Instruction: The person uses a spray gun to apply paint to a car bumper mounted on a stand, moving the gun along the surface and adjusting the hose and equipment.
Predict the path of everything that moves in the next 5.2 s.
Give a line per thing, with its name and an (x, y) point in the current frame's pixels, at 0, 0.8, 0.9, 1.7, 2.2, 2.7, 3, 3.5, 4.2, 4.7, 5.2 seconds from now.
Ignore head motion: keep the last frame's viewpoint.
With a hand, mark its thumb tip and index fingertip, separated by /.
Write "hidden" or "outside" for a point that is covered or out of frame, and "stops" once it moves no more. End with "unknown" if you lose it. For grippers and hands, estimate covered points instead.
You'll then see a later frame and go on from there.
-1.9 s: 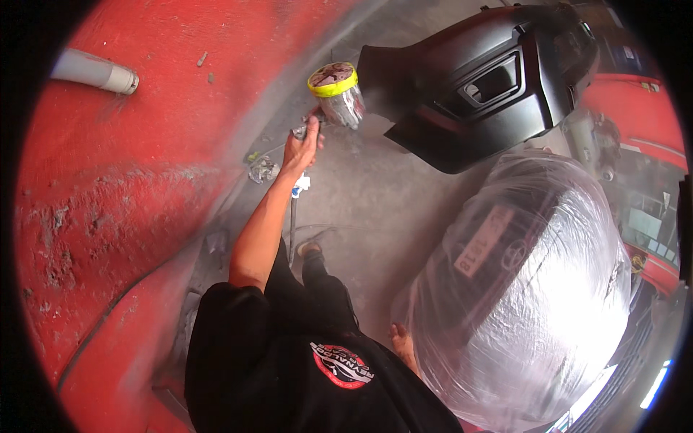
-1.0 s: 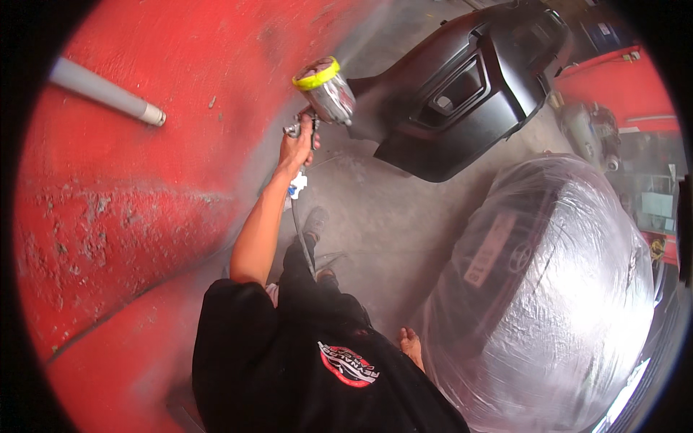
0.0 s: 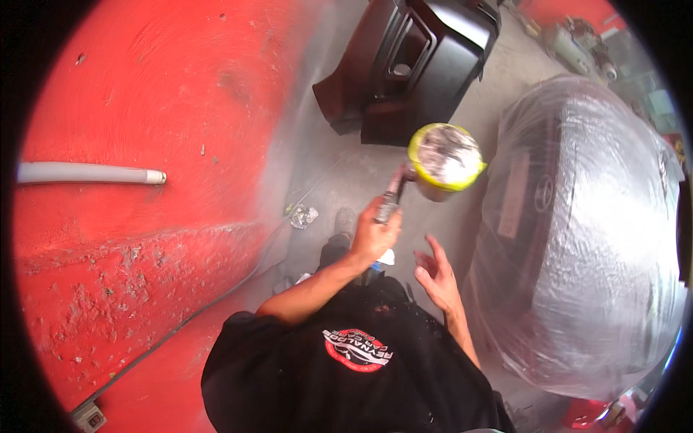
spray gun with yellow-rimmed paint cup: (420, 179) (521, 231) (508, 223) (498, 205) (457, 136) (486, 159) (389, 112) (522, 171) (355, 62) (514, 94) (407, 15)
black air hose: (365, 279) (415, 293) (404, 290) (392, 257) (389, 240) (387, 229) (353, 221) (389, 230) (328, 193) (392, 203) (345, 171)
left hand: (400, 216)/(391, 190) (319, 278)/(315, 263) (301, 275)/(296, 267) (275, 226)/(274, 228) (269, 211)/(268, 214) (270, 210)/(268, 212) (280, 220)/(281, 224) (288, 223)/(288, 228) (288, 233)/(289, 237) (296, 230)/(294, 235) (355, 228)/(365, 192)
right hand: (414, 269)/(427, 242) (494, 226)/(480, 235) (479, 220)/(468, 230) (465, 196)/(456, 208) (452, 152)/(425, 166) (448, 150)/(449, 170) (364, 126)/(364, 146) (493, 158)/(475, 179) (332, 78)/(339, 97) (479, 86)/(490, 91) (388, 26)/(388, 50)

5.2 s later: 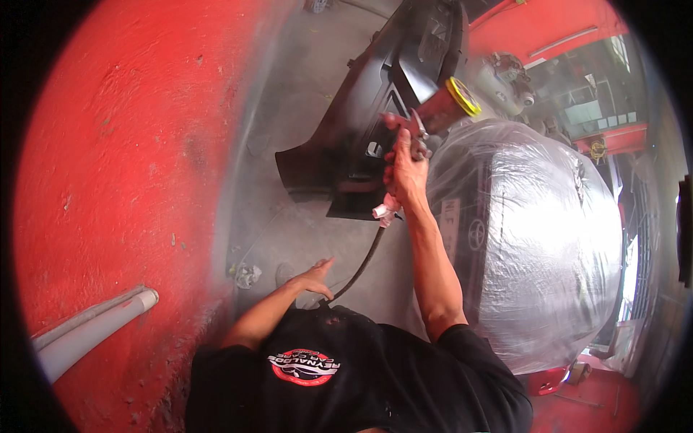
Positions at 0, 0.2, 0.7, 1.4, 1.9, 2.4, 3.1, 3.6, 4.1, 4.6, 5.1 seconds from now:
spray gun with yellow-rimmed paint cup: (423, 122) (408, 106) (494, 108) (422, 81) (476, 58) (421, 166) (465, 182) (481, 176) (519, 134) (458, 191) (491, 155)
black air hose: (360, 271) (372, 264) (385, 257) (437, 259) (454, 220) (468, 269) (465, 294) (479, 284) (473, 239) (487, 255) (500, 241)
left hand: (331, 296)/(332, 260) (345, 310)/(346, 299) (324, 308)/(322, 302) (345, 304)/(349, 303) (382, 291)/(385, 292) (377, 319)/(381, 315) (374, 341)/(375, 333) (393, 337)/(394, 329) (419, 302)/(417, 298) (431, 312)/(431, 305) (433, 301)/(433, 295)
right hand: (406, 132)/(394, 150) (401, 118)/(390, 136) (468, 108)/(459, 117) (418, 94)/(415, 108) (459, 60)/(451, 60) (430, 185)/(415, 176) (463, 206)/(456, 206) (478, 198)/(470, 201) (504, 143)/(496, 145) (466, 214)/(464, 212) (491, 181)/(486, 183)

